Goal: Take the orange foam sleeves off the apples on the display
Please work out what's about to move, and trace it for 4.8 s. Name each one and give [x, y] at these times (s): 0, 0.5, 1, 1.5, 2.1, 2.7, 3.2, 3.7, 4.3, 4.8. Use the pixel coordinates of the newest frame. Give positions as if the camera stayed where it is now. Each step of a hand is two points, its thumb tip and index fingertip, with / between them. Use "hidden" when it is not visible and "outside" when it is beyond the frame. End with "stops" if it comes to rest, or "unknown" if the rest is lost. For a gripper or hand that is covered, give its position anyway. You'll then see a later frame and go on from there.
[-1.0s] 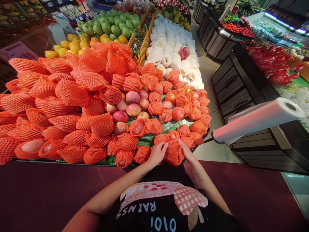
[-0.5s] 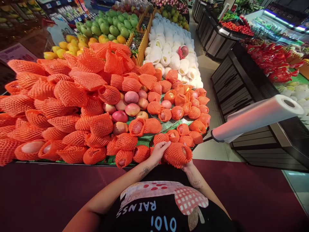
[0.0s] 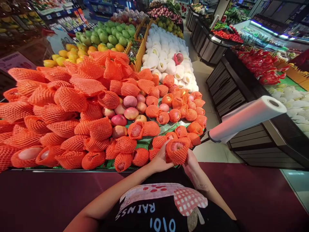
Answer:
apple in orange foam sleeve: [177, 151] [176, 153] [169, 152] [170, 150] [173, 159] stops
apple in orange foam sleeve: [163, 117] [163, 117] [163, 117] [163, 117] [163, 117] [163, 117] [163, 117] [163, 117] [162, 119] [164, 127]
left hand: [177, 163]/[172, 140] [178, 170]/[171, 141] [174, 166]/[172, 151] [175, 163]/[167, 144] [173, 160]/[172, 143] [172, 159]/[174, 147] [171, 160]/[174, 149] [161, 148]/[165, 139] [152, 135]/[156, 122] [159, 125]/[158, 121]
right hand: [182, 145]/[177, 144] [184, 149]/[180, 149] [182, 146]/[175, 148] [177, 152]/[179, 141] [185, 124]/[195, 115] [179, 123]/[189, 115] [175, 121]/[172, 109] [176, 125]/[170, 115] [164, 125]/[162, 114] [168, 134]/[162, 122]

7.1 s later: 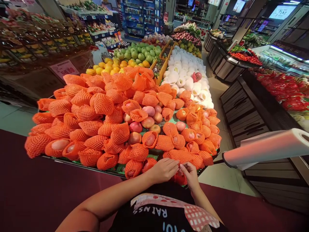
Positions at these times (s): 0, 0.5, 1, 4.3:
orange foam net sleeve: [177, 157] [183, 163] [193, 163] [192, 198]
left hand: [177, 170]/[178, 168] [177, 184]/[180, 183] [178, 181]/[181, 177] [185, 202]/[183, 178]

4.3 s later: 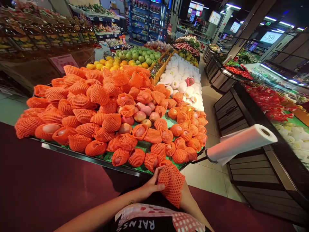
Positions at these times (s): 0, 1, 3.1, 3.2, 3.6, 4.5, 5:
orange foam net sleeve: [171, 182] [210, 185] [151, 166] [155, 167] [167, 168] [165, 155] [173, 135]
red-yellow apple: hidden [213, 183] [146, 165] [152, 165] [167, 162] [166, 152] [175, 130]
left hand: [164, 184]/[167, 167] [198, 182]/[199, 172] [141, 166]/[143, 162] [146, 164]/[146, 163] [160, 176]/[167, 153] [163, 165]/[162, 143] [154, 133]/[154, 128]
right hand: [163, 173]/[158, 169] [210, 164]/[204, 162] unknown

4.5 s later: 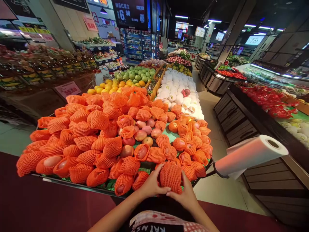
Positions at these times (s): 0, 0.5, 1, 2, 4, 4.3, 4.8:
orange foam net sleeve: [170, 177] [176, 152] [171, 130] [171, 133] stops
red-yellow apple: [170, 175] [177, 148] [172, 128] [170, 131] hidden hidden hidden
orange foam net sleeve: [127, 132] [127, 132] [126, 133] [172, 176] [190, 179] [191, 180] [187, 174]
left hand: [169, 190]/[165, 163] [156, 154]/[156, 148] [134, 141]/[132, 135] [170, 173]/[170, 161] unknown
right hand: [169, 194]/[177, 168] [172, 161]/[180, 147] [170, 138]/[174, 127] [177, 177]/[182, 174] [195, 167]/[192, 164] [196, 170]/[194, 168] [189, 166]/[185, 166]

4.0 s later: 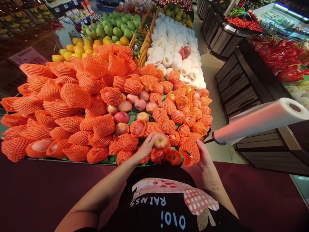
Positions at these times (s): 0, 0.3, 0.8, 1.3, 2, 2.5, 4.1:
orange foam net sleeve: [190, 150] [190, 150] [186, 145] [192, 146] [177, 160] [171, 144] [175, 154]
red-yellow apple: hidden [170, 146] [173, 145] [173, 147] [171, 142] [171, 146] [175, 156]
right hand: [195, 140]/[193, 137] [196, 142]/[194, 140] [188, 138]/[184, 139] [196, 140]/[191, 140] [177, 148]/[174, 148] [175, 135]/[175, 139] [184, 147]/[180, 143]

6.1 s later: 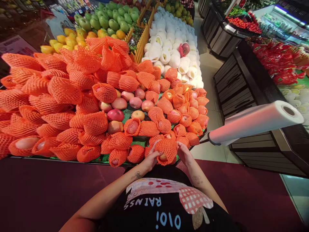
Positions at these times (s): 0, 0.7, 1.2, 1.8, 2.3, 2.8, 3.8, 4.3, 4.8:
orange foam net sleeve: [166, 151] [171, 153] [172, 155] [176, 152] [158, 94] [154, 95] [159, 95] stops
red-yellow apple: [165, 153] [171, 155] [172, 156] [177, 155] [158, 95] [154, 95] [159, 95] stops
orange foam net sleeve: hidden hidden hidden hidden hidden hidden [104, 54] [163, 160] [160, 157]
left hand: [162, 153]/[162, 145] [166, 149]/[165, 142] [166, 145]/[163, 142] [172, 164]/[177, 140] [166, 100]/[154, 95] [165, 98]/[152, 89] [118, 59]/[113, 64] [157, 150]/[159, 146] [156, 138]/[153, 141]
right hand: [178, 145]/[174, 145] [175, 157]/[173, 144] [174, 162]/[175, 146] [180, 154]/[182, 138] [190, 151]/[176, 135] [187, 148]/[171, 137] [189, 148]/[173, 140] [173, 148]/[161, 141] [168, 158]/[165, 149]

